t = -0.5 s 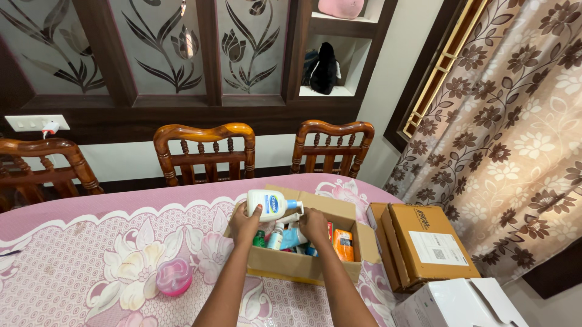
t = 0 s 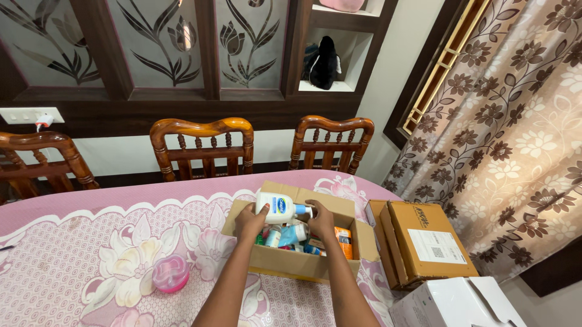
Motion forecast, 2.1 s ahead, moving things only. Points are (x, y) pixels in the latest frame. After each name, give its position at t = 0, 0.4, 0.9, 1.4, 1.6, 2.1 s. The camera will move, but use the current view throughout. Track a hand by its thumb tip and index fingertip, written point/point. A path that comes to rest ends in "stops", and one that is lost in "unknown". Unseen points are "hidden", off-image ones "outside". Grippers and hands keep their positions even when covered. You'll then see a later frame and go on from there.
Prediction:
white Cetaphil pump bottle: (279, 208) (289, 215) (284, 217) stops
left hand: (268, 206)/(259, 205) (279, 213)/(272, 212) (286, 224)/(287, 209) stops
right hand: (312, 219)/(308, 203) (310, 222)/(312, 211) (293, 229)/(294, 210) (288, 234)/(293, 212) (288, 234)/(293, 212) (292, 231)/(293, 213)

